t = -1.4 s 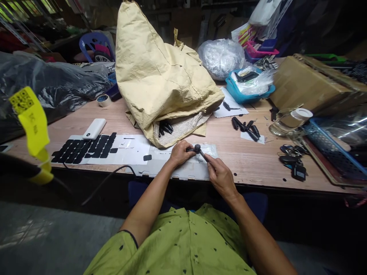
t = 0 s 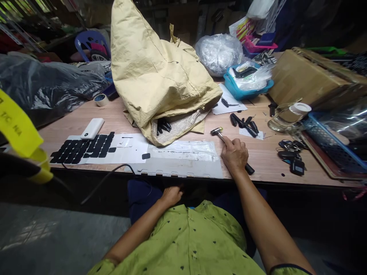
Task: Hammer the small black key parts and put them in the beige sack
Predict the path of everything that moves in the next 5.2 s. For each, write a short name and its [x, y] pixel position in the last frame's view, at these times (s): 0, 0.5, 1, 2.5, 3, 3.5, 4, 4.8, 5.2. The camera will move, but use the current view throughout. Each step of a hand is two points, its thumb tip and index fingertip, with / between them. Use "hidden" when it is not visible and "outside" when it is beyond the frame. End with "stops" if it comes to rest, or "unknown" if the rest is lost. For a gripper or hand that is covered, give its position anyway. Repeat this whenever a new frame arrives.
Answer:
small hammer with black handle: [228, 147] [228, 147] [226, 147] [205, 155] [207, 155] [227, 148] stops
small black key part: hidden hidden hidden [191, 147] [193, 148] [195, 148] [196, 144] [179, 188] hidden
left hand: [183, 194]/[185, 188] [180, 139]/[181, 137] [169, 127]/[166, 127] [193, 151]/[193, 147] [193, 151]/[194, 147] [193, 149]/[193, 147] [190, 143]/[188, 150] [180, 192]/[183, 186] [193, 162]/[193, 163]
right hand: [225, 144]/[222, 138] [225, 145]/[222, 138] [223, 145]/[221, 138] [207, 158]/[199, 149] [208, 158]/[201, 149] [224, 144]/[221, 140] stops

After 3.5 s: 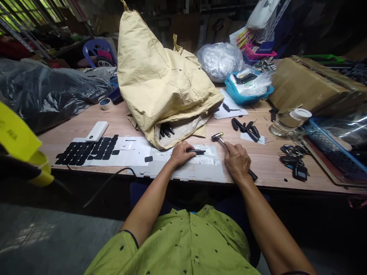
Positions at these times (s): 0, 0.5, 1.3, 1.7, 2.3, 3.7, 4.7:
small hammer with black handle: [229, 152] [230, 151] [231, 151] [230, 151] [229, 151] [209, 158] [228, 154]
small black key part: [197, 151] [198, 147] [181, 191] hidden hidden hidden hidden
small black key part: hidden hidden hidden hidden [182, 132] [195, 152] [195, 152]
left hand: [195, 153]/[195, 151] [192, 146]/[190, 153] [181, 195]/[184, 190] [195, 166]/[195, 166] [182, 136]/[181, 135] [194, 155]/[196, 152] [193, 156]/[194, 152]
right hand: [226, 148]/[223, 144] [227, 147]/[225, 143] [228, 147]/[225, 142] [228, 148]/[225, 143] [226, 148]/[224, 142] [210, 162]/[203, 152] [225, 150]/[223, 144]

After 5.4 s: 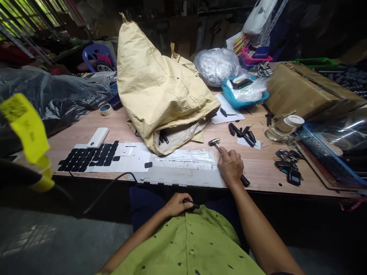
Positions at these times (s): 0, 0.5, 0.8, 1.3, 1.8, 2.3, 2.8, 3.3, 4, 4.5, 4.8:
small hammer with black handle: [225, 157] [226, 157] [225, 159] [225, 159] [226, 156] [206, 167] [207, 168] [229, 158] stops
small black key part: hidden hidden [166, 135] [189, 156] [194, 160] [192, 159] [193, 158] [196, 158] [187, 197] hidden hidden
left hand: [192, 206]/[193, 205] [198, 193]/[198, 191] [169, 136]/[166, 139] [187, 157]/[186, 156] [193, 162]/[193, 159] [193, 160]/[194, 158] [193, 160]/[195, 158] [194, 158]/[194, 158] [187, 201]/[191, 195] [193, 190]/[195, 193] [167, 134]/[165, 136]
right hand: [222, 155]/[220, 149] [223, 156]/[220, 149] [223, 156]/[220, 150] [222, 158]/[219, 150] [224, 158]/[220, 149] [208, 171]/[201, 160] [210, 171]/[203, 161] [227, 155]/[223, 149] stops

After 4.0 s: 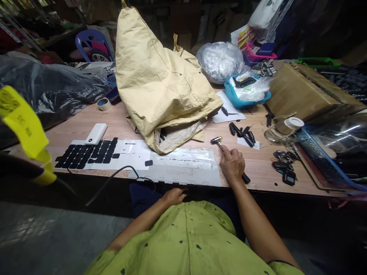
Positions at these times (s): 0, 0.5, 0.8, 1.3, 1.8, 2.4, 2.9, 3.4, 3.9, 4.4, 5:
small hammer with black handle: [227, 156] [227, 155] [225, 155] [225, 155] [226, 155] [204, 165] [209, 163] [226, 152] stops
small black key part: hidden hidden hidden [171, 135] [192, 155] [189, 154] [193, 155] [193, 155] [197, 174] hidden hidden
left hand: [185, 196]/[189, 191] [192, 187]/[193, 189] [166, 131]/[164, 133] [172, 138]/[171, 136] [193, 159]/[193, 154] [193, 158]/[193, 155] [194, 158]/[194, 156] [193, 158]/[193, 156] [194, 175]/[194, 177] unknown
right hand: [223, 153]/[221, 147] [224, 154]/[221, 146] [223, 154]/[220, 146] [223, 154]/[220, 146] [223, 153]/[219, 146] [206, 166]/[200, 157] [209, 166]/[202, 156] [224, 151]/[219, 144] stops

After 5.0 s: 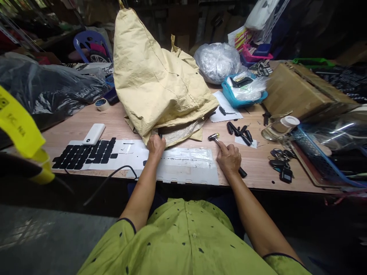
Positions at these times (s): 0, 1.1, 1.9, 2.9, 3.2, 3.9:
small hammer with black handle: [224, 151] [221, 154] [205, 164] [222, 151] stops
small black key part: [160, 134] [192, 156] [192, 155] [192, 151] [192, 157] hidden
left hand: [163, 138]/[161, 139] [192, 158]/[191, 155] [193, 158]/[192, 155] [189, 148]/[187, 157] [190, 155]/[187, 165] [187, 201]/[188, 198]
right hand: [221, 150]/[218, 143] [219, 155]/[216, 144] [205, 167]/[199, 157] [220, 149]/[218, 144] stops

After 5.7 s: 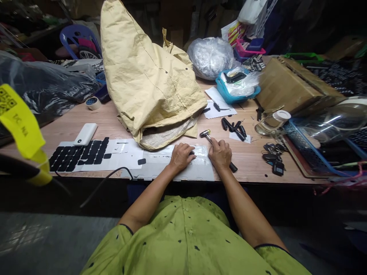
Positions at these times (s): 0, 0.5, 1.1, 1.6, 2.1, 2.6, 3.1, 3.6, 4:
small hammer with black handle: [215, 147] [216, 145] [199, 161] [205, 160] [221, 151] stops
small black key part: [191, 153] [189, 152] [187, 152] [190, 152] [190, 151] [196, 180] hidden hidden hidden
left hand: [193, 157]/[194, 152] [189, 155]/[189, 152] [189, 154]/[189, 153] [189, 155]/[189, 153] [189, 152]/[189, 153] [192, 180]/[193, 181] [183, 201]/[186, 193] [159, 130]/[156, 131] [162, 133]/[161, 135]
right hand: [213, 146]/[211, 139] [215, 146]/[212, 138] [201, 164]/[194, 154] [206, 162]/[200, 152] [218, 149]/[215, 143] stops

